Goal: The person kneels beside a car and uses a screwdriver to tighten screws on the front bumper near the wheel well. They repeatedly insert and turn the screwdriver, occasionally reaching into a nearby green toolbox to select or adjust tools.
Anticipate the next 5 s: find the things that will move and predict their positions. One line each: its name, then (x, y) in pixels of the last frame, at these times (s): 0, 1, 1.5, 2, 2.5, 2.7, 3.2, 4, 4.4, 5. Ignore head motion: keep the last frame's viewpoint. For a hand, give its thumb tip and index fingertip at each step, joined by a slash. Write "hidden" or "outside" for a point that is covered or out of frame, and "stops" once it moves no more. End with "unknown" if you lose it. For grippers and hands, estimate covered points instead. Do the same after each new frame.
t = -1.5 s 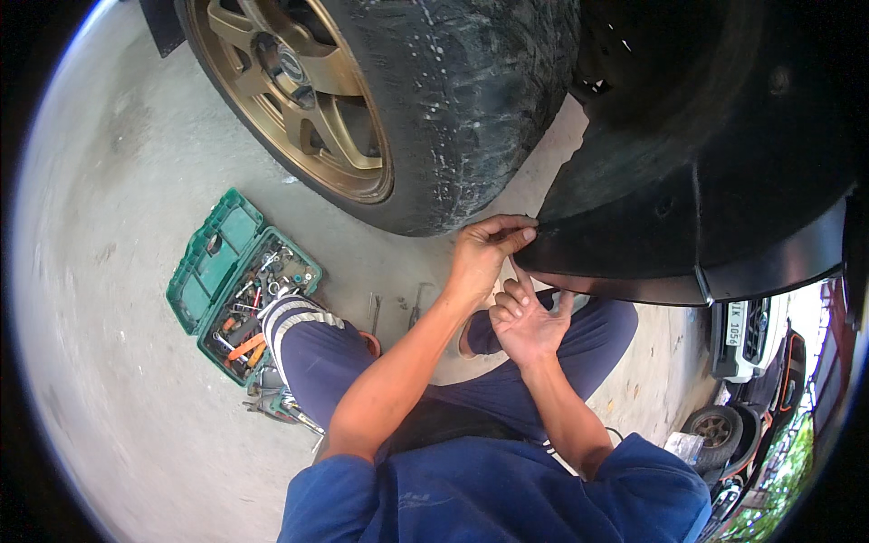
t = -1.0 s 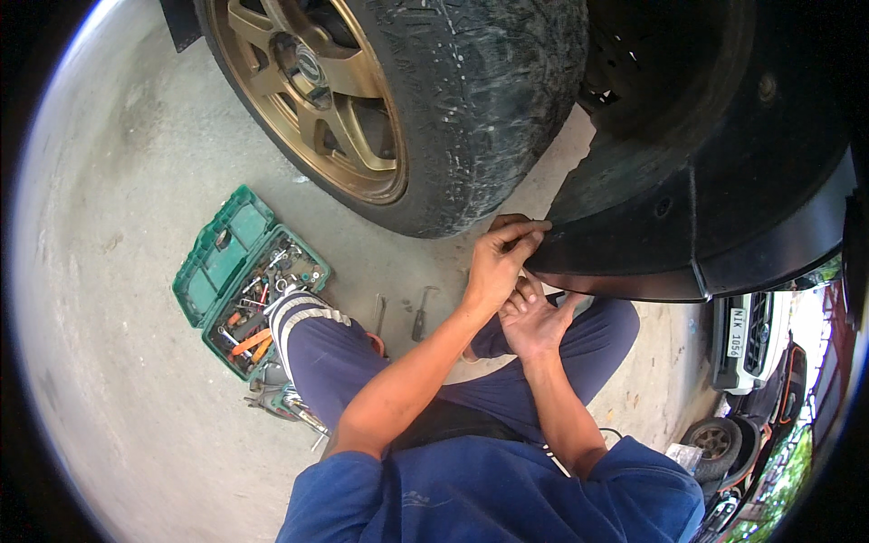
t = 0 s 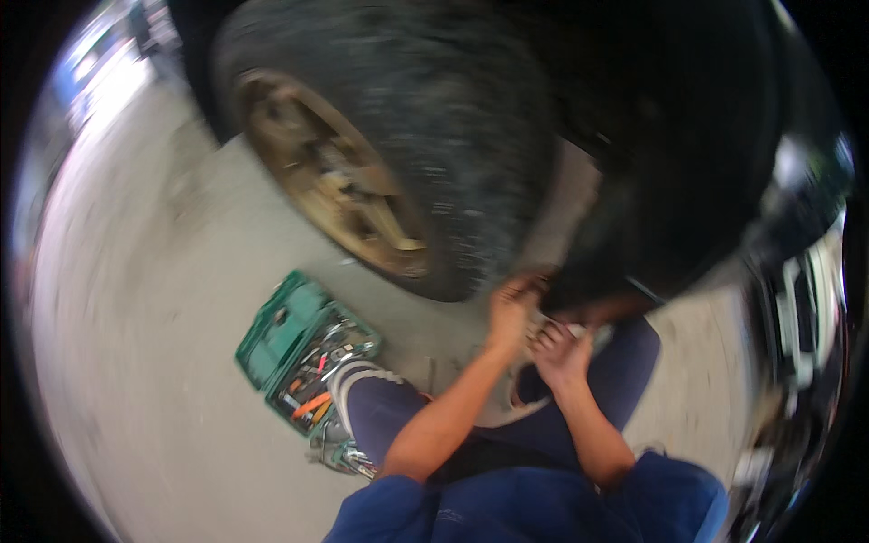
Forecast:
left hand: (539, 294)/(546, 276) (532, 283)/(532, 280) (550, 282)/(552, 273) (553, 281)/(555, 278) (553, 280)/(555, 275) (551, 285)/(555, 279) (554, 282)/(555, 279) stops

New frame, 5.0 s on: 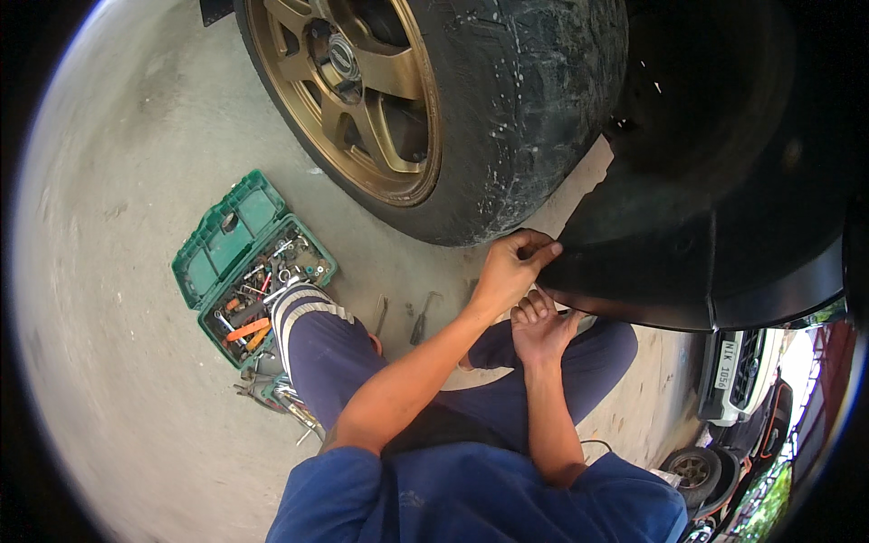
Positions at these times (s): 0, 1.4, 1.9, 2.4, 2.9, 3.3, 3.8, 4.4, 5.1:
left hand: (552, 249)/(551, 249) (653, 247)/(661, 244) (682, 231)/(685, 236) (676, 245)/(678, 231) (669, 249)/(676, 229) (670, 241)/(675, 224) (663, 234)/(658, 229) (458, 304)/(457, 291) (383, 294)/(383, 293)
right hand: (581, 295)/(550, 303) (617, 359)/(572, 319) (633, 334)/(613, 292) (629, 333)/(618, 287) (618, 336)/(583, 322) (622, 326)/(563, 315) (609, 319)/(559, 321) (559, 335)/(536, 317) (516, 327)/(509, 316)

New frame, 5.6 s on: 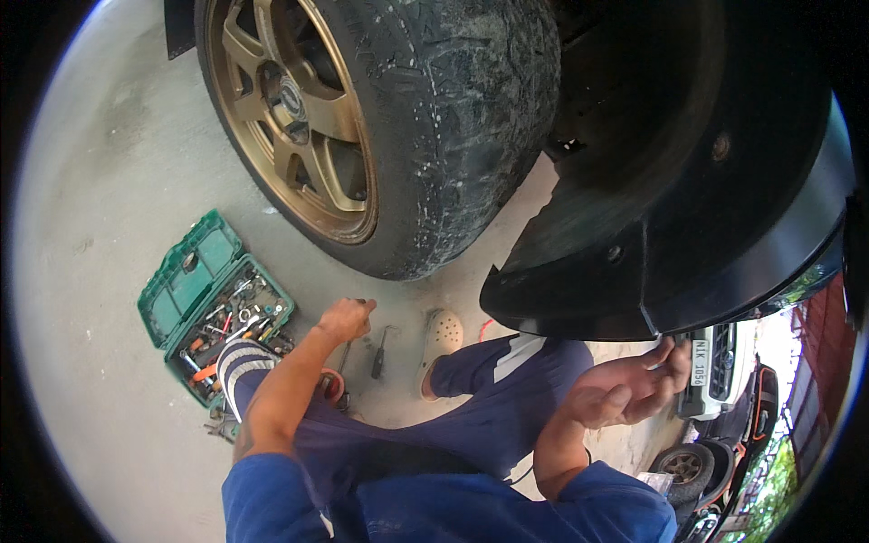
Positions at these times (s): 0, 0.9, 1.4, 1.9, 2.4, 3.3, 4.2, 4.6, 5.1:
left hand: (362, 320)/(364, 313) (617, 245)/(593, 252) (594, 256)/(585, 252) (604, 258)/(576, 267) (597, 270)/(576, 278) (578, 259)/(585, 249) (566, 234)/(597, 222) (528, 228)/(551, 225) (512, 214)/(521, 204)
right hand: (604, 398)/(667, 373) (600, 344)/(709, 324) (594, 348)/(702, 332) (588, 353)/(702, 334) (582, 352)/(702, 337) (589, 346)/(704, 327) (559, 333)/(698, 324) (530, 330)/(661, 325) (505, 307)/(640, 320)

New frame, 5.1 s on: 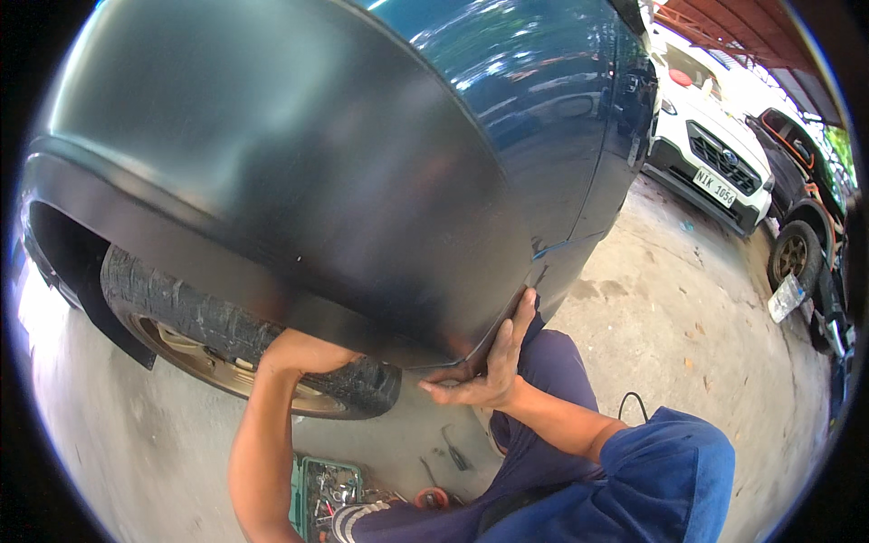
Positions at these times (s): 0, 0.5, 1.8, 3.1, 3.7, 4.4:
left hand: (364, 339)/(368, 324) (406, 321)/(414, 327) (417, 335)/(413, 318) (416, 343)/(409, 322) (414, 324)/(434, 330) (420, 321)/(419, 299)
right hand: (422, 388)/(508, 317) (442, 364)/(535, 296) (457, 363)/(568, 292) (457, 366)/(569, 294) (455, 363)/(562, 290) (454, 369)/(565, 301)

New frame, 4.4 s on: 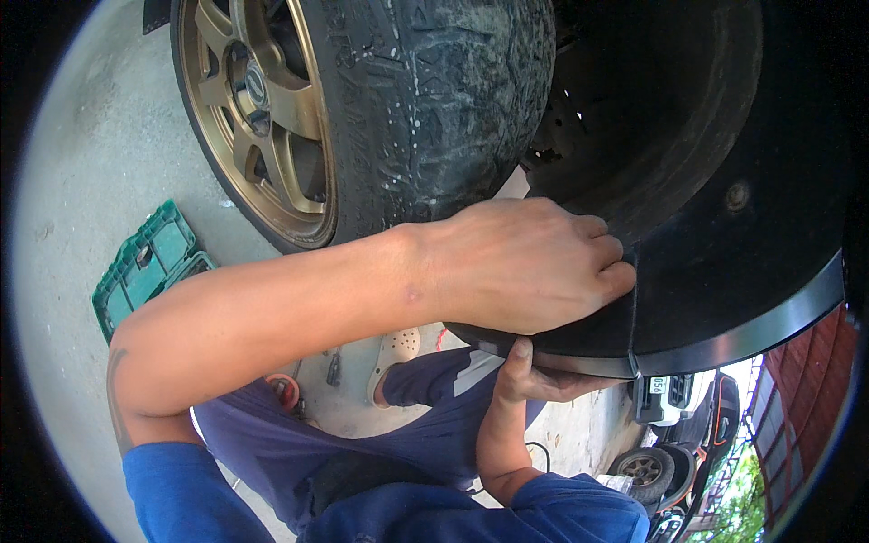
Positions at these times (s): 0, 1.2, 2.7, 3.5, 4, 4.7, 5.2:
left hand: (590, 293)/(597, 270) (572, 292)/(568, 289) (477, 291)/(467, 292) (469, 303)/(463, 301) (470, 297)/(473, 294) (403, 336)/(420, 332) (430, 331)/(445, 316)
right hand: (515, 339)/(632, 369) (525, 338)/(635, 362) (506, 330)/(615, 361) (505, 327)/(614, 362) (503, 330)/(608, 361) (499, 330)/(610, 359) (424, 375)/(422, 366)

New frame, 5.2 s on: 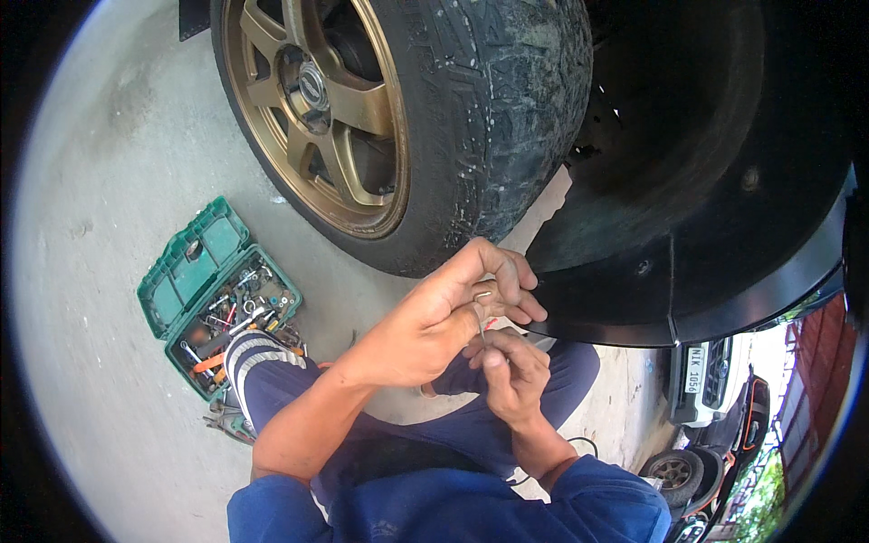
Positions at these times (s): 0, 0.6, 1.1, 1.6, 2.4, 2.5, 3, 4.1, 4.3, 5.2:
small silver hex key: (479, 318) (506, 317) (577, 295) (595, 299) (596, 294) (596, 293) (597, 291) hidden hidden (616, 240)
left hand: (497, 304)/(511, 290) (512, 299)/(518, 308) (606, 254)/(597, 272) (639, 262)/(620, 288) (618, 280)/(623, 271) (621, 269)/(627, 259) (646, 251)/(619, 282) (627, 269)/(619, 273) (621, 270)/(622, 265) (597, 200)/(606, 221)
right hand: (483, 353)/(481, 345) (503, 339)/(494, 343) (580, 391)/(550, 373) (616, 361)/(663, 350) (611, 368)/(659, 358) (608, 363)/(660, 351) (592, 350)/(665, 350) (580, 338)/(653, 333) stops

